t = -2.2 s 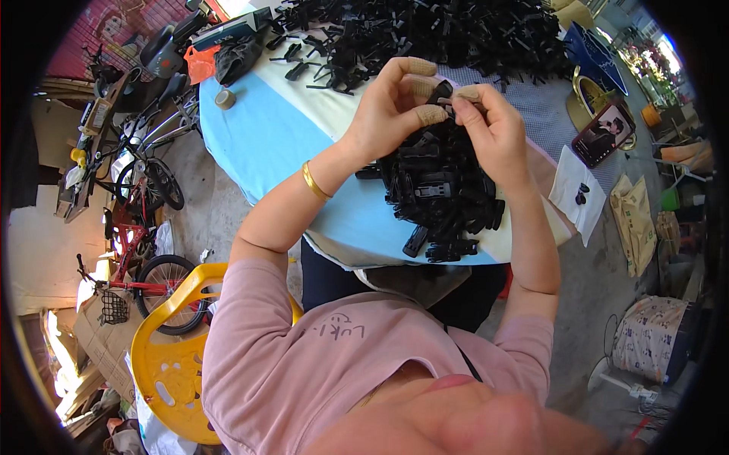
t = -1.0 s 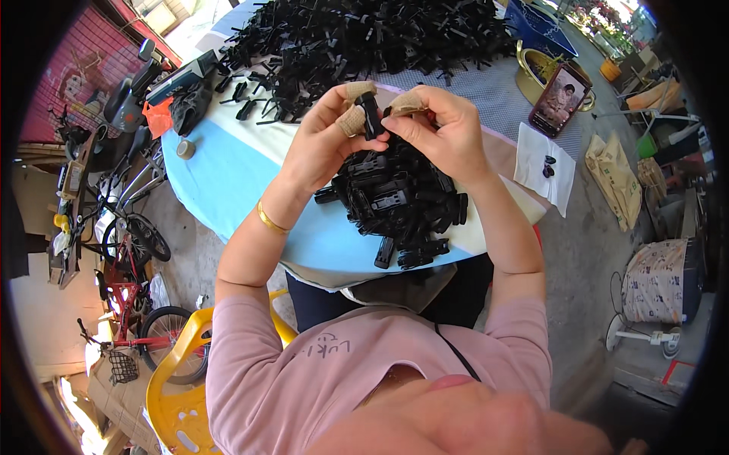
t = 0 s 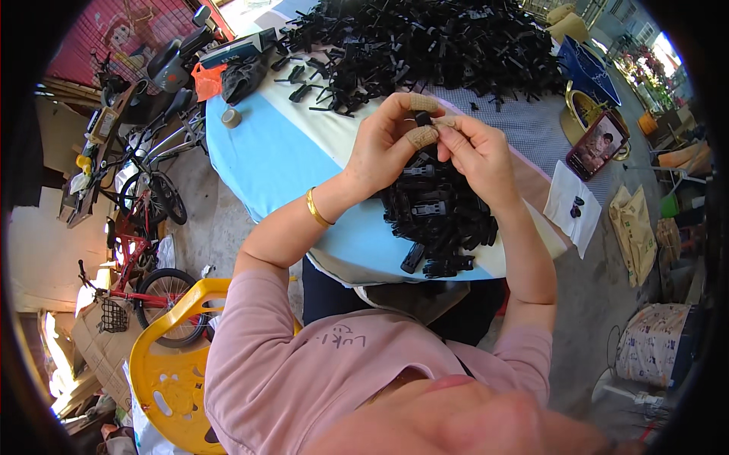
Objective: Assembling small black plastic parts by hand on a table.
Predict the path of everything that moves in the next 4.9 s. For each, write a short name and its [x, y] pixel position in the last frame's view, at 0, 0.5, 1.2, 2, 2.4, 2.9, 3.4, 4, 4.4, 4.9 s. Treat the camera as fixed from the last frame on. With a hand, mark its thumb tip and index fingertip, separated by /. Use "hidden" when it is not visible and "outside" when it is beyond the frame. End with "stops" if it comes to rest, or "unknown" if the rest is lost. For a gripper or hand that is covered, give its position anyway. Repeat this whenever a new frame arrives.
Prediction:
small metal trimming knife with light blue handle: [442, 129] [481, 148] [456, 108] [458, 114] [460, 123] [447, 124] [442, 125] [457, 131] [457, 126] [442, 128]
black plastic clip part: [423, 119] [457, 137] hidden hidden hidden hidden hidden hidden hidden hidden
black plastic clip part: hidden hidden [386, 90] [435, 125] [434, 132] [433, 110] [427, 121] [417, 114] [432, 123] [427, 120]
left hand: [429, 135]/[430, 108] [443, 157]/[452, 126] [379, 91]/[384, 74] [401, 111]/[419, 113] [424, 132]/[426, 127] [427, 123]/[422, 100] [427, 130]/[429, 112] [405, 101]/[423, 87] [438, 149]/[443, 107] [432, 138]/[438, 100]
right hand: [442, 129]/[430, 126] [477, 119]/[467, 121] [455, 113]/[455, 111] [447, 123]/[443, 110] [445, 136]/[443, 116] [449, 122]/[444, 119] [443, 126]/[438, 131] [445, 132]/[453, 127] [436, 133]/[446, 121] [442, 127]/[433, 122]

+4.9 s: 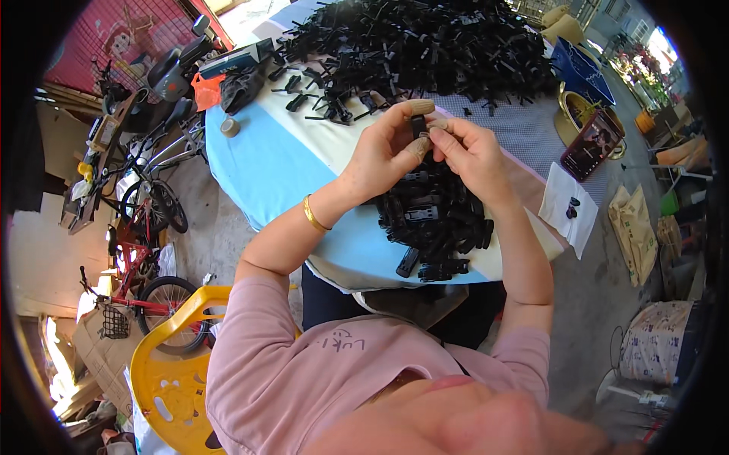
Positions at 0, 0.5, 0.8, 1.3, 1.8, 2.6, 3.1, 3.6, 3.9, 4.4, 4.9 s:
small metal trimming knife with light blue handle: [433, 133] [432, 133] [434, 136] [469, 140] [451, 117] [417, 144] [444, 124] [433, 132] [434, 136] [439, 138] [444, 143]
black plastic clip part: hidden hidden hidden hidden [382, 98] [416, 125] [413, 121] [417, 127] [414, 138] [408, 152] [425, 151]
left hand: [423, 143]/[428, 106] [425, 147]/[429, 114] [423, 150]/[426, 123] [404, 125]/[408, 97] [372, 110]/[384, 94] [423, 157]/[422, 94] [427, 142]/[426, 108] [428, 143]/[425, 119] [422, 143]/[421, 127] [428, 169]/[435, 113] [426, 167]/[417, 155]
right hand: [433, 133]/[424, 128] [435, 134]/[428, 136] [432, 137]/[428, 143] [463, 120]/[457, 120] [445, 123]/[449, 114] [434, 153]/[431, 143] [450, 125]/[444, 121] [434, 135]/[424, 135] [434, 135]/[424, 139] [430, 145]/[435, 129] [434, 153]/[433, 138]

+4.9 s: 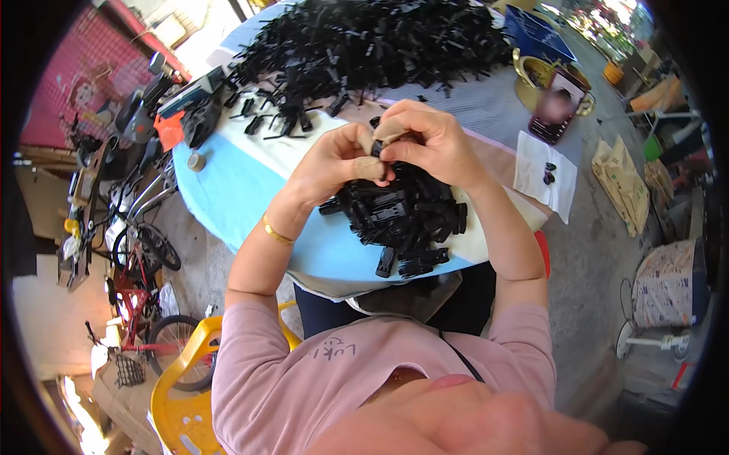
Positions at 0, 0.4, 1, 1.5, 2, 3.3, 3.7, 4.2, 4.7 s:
small metal trimming knife with light blue handle: [394, 138] [390, 129] [394, 126] [411, 117] [426, 98] [410, 110] [407, 111] [419, 112] [434, 116]
black plastic clip part: [377, 150] [372, 123] [373, 131] hidden hidden hidden hidden hidden hidden
black plastic clip part: hidden hidden hidden hidden [389, 110] [392, 101] [385, 112] [399, 123] [415, 136]
left hand: [380, 166]/[371, 155] [378, 139]/[365, 123] [381, 141]/[373, 117] [357, 115]/[357, 104] [390, 120]/[389, 102] [402, 117]/[397, 86] [399, 119]/[395, 100] [409, 134]/[405, 87] [410, 146]/[409, 137]
right hand: [386, 150]/[382, 135] [393, 126]/[390, 129] [396, 124]/[396, 127] [411, 104]/[413, 102] [415, 99]/[419, 93] [413, 106]/[403, 108] [407, 112]/[398, 116] [401, 126]/[408, 107] [422, 136]/[413, 117]

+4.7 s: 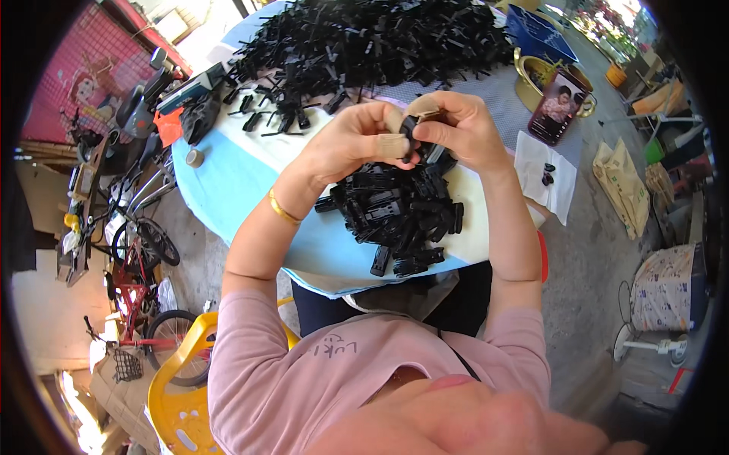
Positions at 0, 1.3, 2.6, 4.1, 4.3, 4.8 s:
small metal trimming knife with light blue handle: [428, 115] [440, 117] [404, 111] [415, 109] [406, 113] [411, 119]
black plastic clip part: hidden hidden [389, 104] [392, 98] [391, 103] [381, 117]
left hand: [403, 145]/[403, 135] [408, 166]/[417, 141] [396, 119]/[393, 87] [394, 114]/[382, 108] [395, 116]/[389, 92] [395, 120]/[391, 107]
right hand: [416, 134]/[407, 116] [438, 126]/[437, 111] [405, 107]/[398, 108] [412, 105]/[409, 106] [407, 107]/[403, 109] [403, 110]/[404, 119]

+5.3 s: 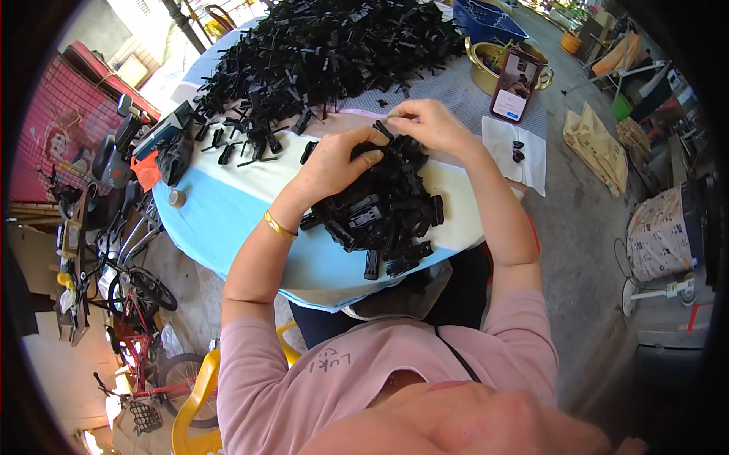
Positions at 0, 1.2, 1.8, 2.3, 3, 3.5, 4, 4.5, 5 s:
small metal trimming knife with light blue handle: [399, 117] [409, 138] stops
dark purple grape: hidden hidden hidden hidden hidden hidden hidden [437, 188] [387, 402]
left hand: [377, 155]/[380, 140] [376, 154]/[380, 144] [377, 157]/[378, 148] [380, 158]/[382, 148] [379, 158]/[381, 149] [379, 158]/[380, 149] [378, 156]/[379, 148] [376, 156]/[376, 149] [242, 94]/[236, 91]
right hand: [398, 118]/[398, 113] [520, 97]/[536, 89] [492, 43]/[491, 44] [487, 49]/[490, 50] [489, 52]/[494, 52] [489, 51]/[491, 52] [482, 30]/[488, 36] [458, 168]/[403, 104] [420, 399]/[329, 270]

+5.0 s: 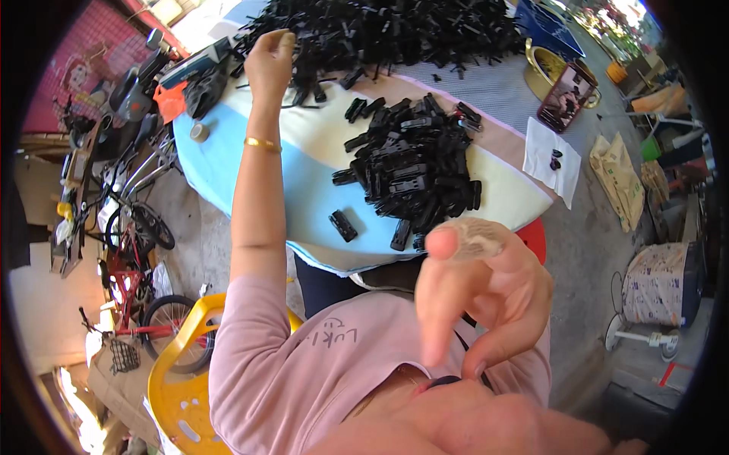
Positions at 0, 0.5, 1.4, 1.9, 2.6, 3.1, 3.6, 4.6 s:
small metal trimming knife with light blue handle: [466, 123] [466, 123] [466, 123] [466, 123] [466, 123] [466, 123] [446, 114] [436, 87]
bunch of black plastic parts with stems: [290, 86] [267, 79] [310, 84] [340, 75] [349, 70] [360, 74] [361, 84] hidden
left hand: [292, 38]/[285, 35] [257, 66]/[244, 71] [310, 65]/[299, 62] [333, 66]/[326, 58] [343, 47]/[337, 42] [353, 67]/[347, 47] [367, 91]/[371, 69] [419, 76]/[412, 50]
right hand: [463, 381]/[411, 230] [449, 389]/[367, 248] [561, 160]/[568, 151] [479, 128]/[476, 110] [459, 59]/[451, 54] [467, 91]/[482, 100] [459, 123]/[459, 116] [440, 68]/[437, 64]

